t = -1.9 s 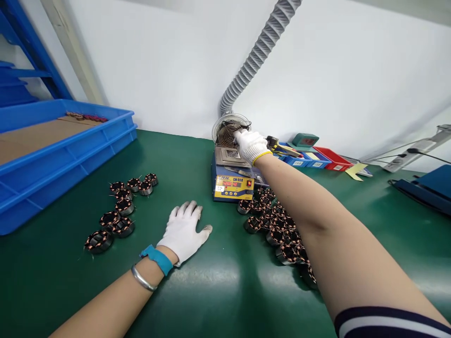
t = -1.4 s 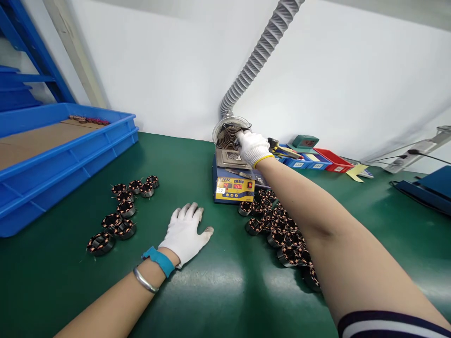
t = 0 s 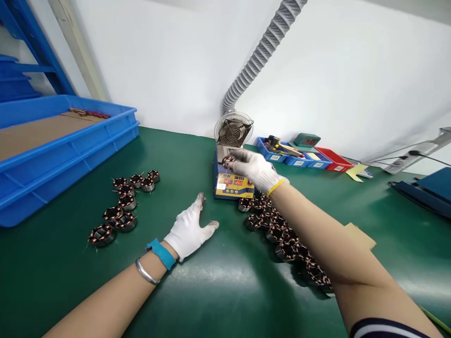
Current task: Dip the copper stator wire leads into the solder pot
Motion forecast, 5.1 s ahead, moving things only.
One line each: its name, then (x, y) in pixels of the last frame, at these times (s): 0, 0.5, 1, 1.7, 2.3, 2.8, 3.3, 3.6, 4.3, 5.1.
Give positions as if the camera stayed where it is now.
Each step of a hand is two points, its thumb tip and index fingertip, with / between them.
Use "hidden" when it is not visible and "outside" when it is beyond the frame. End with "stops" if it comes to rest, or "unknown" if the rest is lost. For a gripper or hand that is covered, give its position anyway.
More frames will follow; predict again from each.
copper-wound black stator: (229, 162) (245, 145) (247, 144) (233, 181) (240, 213) stops
copper-wound black stator: (148, 185) (148, 185) (148, 185) (148, 185) (166, 195) (198, 213) (199, 218) (203, 217) (211, 210) (216, 201)
left hand: (214, 221)/(201, 193) (211, 221)/(203, 196) (211, 220)/(204, 196) (192, 201)/(181, 182) (180, 197)/(168, 197) (197, 217)/(194, 206) (200, 220)/(199, 194) (202, 220)/(202, 200) (206, 211)/(198, 220) (189, 200)/(188, 199)
right hand: (227, 164)/(229, 154) (241, 150)/(243, 143) (243, 148)/(245, 141) (234, 180)/(228, 175) (194, 234)/(192, 212) (201, 219)/(199, 204) (205, 214)/(201, 206) (200, 220)/(202, 204) (205, 214)/(210, 198) (213, 204)/(218, 189)

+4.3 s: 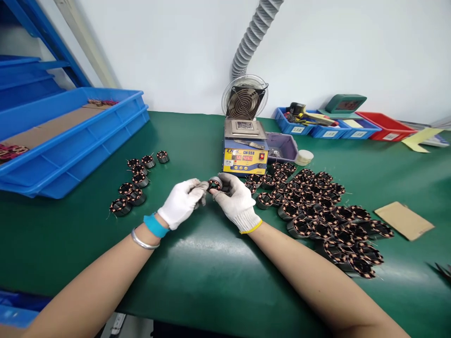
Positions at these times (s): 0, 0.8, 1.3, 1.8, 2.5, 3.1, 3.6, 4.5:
copper-wound black stator: (215, 185) (220, 176) (255, 102) (255, 102) (200, 177) (258, 106) (256, 114) (245, 133)
left hand: (209, 186)/(202, 195) (192, 176)/(193, 176) (217, 198)/(213, 184) (217, 198)/(212, 184) (206, 184)/(196, 166) (217, 194)/(209, 172) stops
right hand: (211, 190)/(216, 175) (218, 180)/(224, 164) (254, 115)/(256, 103) (254, 117)/(254, 106) unknown

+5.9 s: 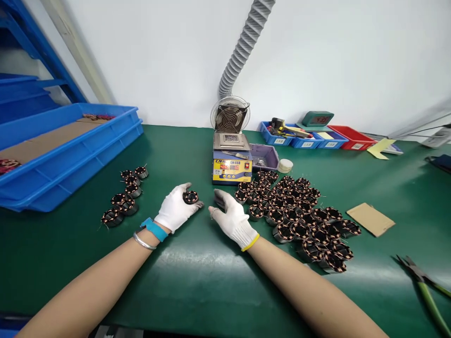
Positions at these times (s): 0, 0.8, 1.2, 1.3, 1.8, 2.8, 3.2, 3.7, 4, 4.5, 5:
copper-wound black stator: (190, 197) (200, 205) (203, 204) (205, 202) (208, 200) (219, 175) (239, 117) (235, 120) (233, 121) (192, 184) (206, 178)
left hand: (200, 202)/(191, 185) (205, 208)/(204, 196) (202, 209)/(205, 205) (202, 210)/(201, 216) (201, 200)/(197, 209) (200, 196)/(197, 190) (207, 208)/(203, 193) (207, 207)/(203, 192) (207, 207)/(203, 193) (199, 195)/(193, 183) (205, 199)/(201, 182)
right hand: (209, 207)/(212, 188) (202, 207)/(201, 196) (206, 206)/(208, 191) (207, 205)/(209, 190) (205, 204)/(208, 190) (219, 177)/(220, 164) (240, 128)/(238, 120) (238, 131)/(235, 126) (232, 128)/(234, 120) (188, 187)/(194, 182) (206, 178)/(206, 172)

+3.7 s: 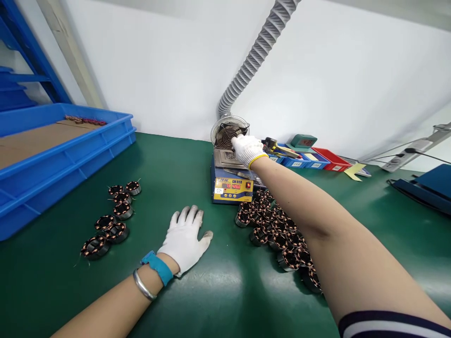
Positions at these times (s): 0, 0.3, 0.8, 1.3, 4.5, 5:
copper-wound black stator: (237, 139) (237, 141) (195, 205) (210, 199) hidden hidden
left hand: (207, 229)/(201, 211) (207, 229)/(201, 211) (200, 217)/(192, 201) (208, 221)/(201, 200) unknown
right hand: (239, 149)/(235, 144) (235, 147)/(236, 139) (190, 209)/(194, 201) (209, 198)/(208, 191) unknown

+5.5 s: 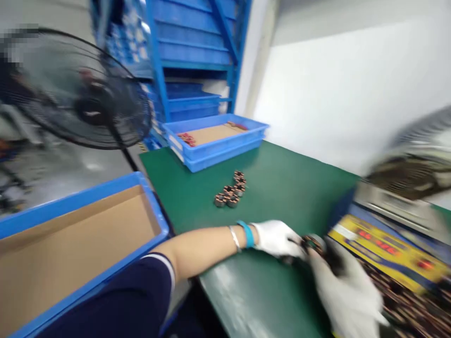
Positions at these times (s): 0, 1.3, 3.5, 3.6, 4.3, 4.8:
copper-wound black stator: (313, 246) (335, 249) (315, 237) (317, 241) (425, 189) (418, 192)
left hand: (309, 259)/(301, 259) (309, 225)/(297, 230) (312, 247)/(310, 221) (315, 252)/(313, 225) (320, 262)/(314, 229) (319, 262)/(317, 230)

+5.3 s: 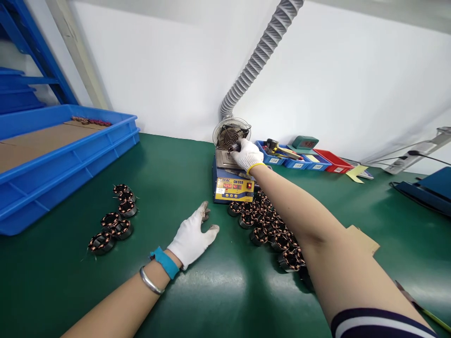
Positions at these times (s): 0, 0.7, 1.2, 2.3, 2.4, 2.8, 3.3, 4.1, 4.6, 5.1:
copper-wound black stator: (235, 147) (232, 154) (236, 223) stops
copper-wound black stator: (128, 209) (128, 209) (116, 206) (200, 224) (200, 223) (206, 219) (207, 218) (211, 217) (220, 200) (244, 140)
left hand: (214, 225)/(206, 202) (215, 225)/(207, 202) (147, 198)/(134, 194) (203, 228)/(202, 205) (200, 228)/(200, 204) (191, 226)/(189, 234) (192, 212)/(184, 225) (205, 219)/(195, 229) (197, 211)/(190, 204) (205, 222)/(199, 209)
right hand: (232, 151)/(235, 143) (231, 152)/(233, 148) (238, 217)/(236, 213) (201, 227)/(201, 215) (201, 226)/(202, 214) (204, 221)/(205, 213) (207, 218)/(208, 212) (205, 219)/(207, 211) (217, 203)/(220, 191) (241, 150)/(244, 140)

